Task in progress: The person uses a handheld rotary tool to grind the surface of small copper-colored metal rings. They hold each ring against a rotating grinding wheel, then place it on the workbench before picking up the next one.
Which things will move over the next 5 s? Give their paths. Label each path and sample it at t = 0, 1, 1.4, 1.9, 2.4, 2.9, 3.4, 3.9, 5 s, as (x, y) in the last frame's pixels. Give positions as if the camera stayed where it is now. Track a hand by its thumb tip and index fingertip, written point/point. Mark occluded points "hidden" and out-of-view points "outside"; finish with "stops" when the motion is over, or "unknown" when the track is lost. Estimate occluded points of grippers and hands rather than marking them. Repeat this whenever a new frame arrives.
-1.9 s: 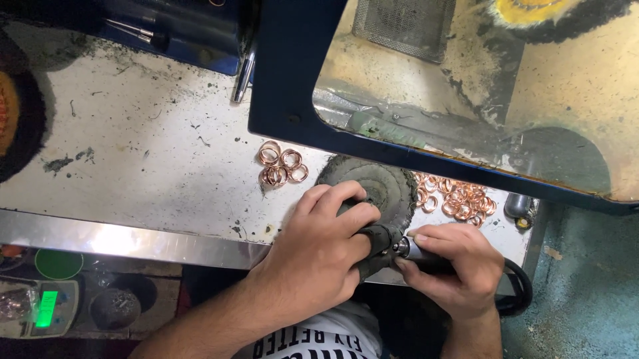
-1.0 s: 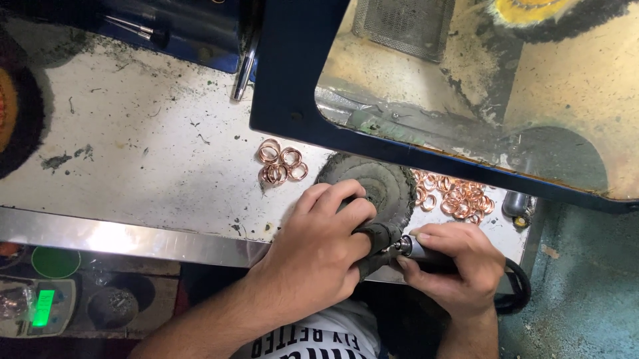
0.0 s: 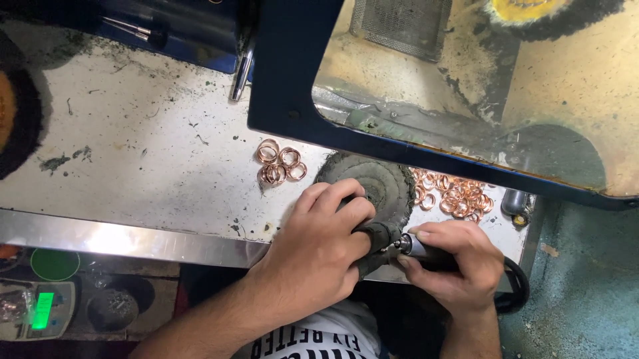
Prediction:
handheld rotary tool: (422, 246) (470, 246) (464, 243) (464, 242) (459, 237) (483, 233) (483, 230) (470, 207) (455, 211)
small copper ring: (383, 249) (385, 246) (386, 244) (276, 177) hidden hidden hidden hidden hidden
left hand: (347, 259)/(352, 253) (347, 258)/(349, 251) (358, 256)/(349, 246) (267, 197)/(246, 183) (293, 218)/(277, 173) (351, 281)/(336, 247) (384, 282)/(364, 265) (356, 268)/(356, 263) (391, 285)/(367, 258)
right hand: (400, 254)/(421, 237) (443, 248)/(478, 239) (443, 243)/(474, 233) (443, 240)/(474, 229) (439, 245)/(467, 216) (454, 226)/(486, 212) (460, 221)/(476, 213) (448, 212)/(465, 193) (440, 221)/(452, 195)

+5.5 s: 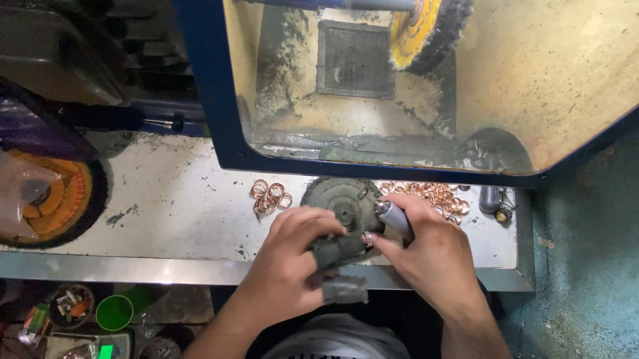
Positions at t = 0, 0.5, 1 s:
handheld rotary tool: (395, 218) (420, 220) (415, 221)
left hand: (356, 280)/(343, 244) (360, 253)/(345, 243) (353, 254)/(344, 245)
right hand: (373, 239)/(384, 201) (384, 236)/(413, 197) (380, 244)/(408, 198)

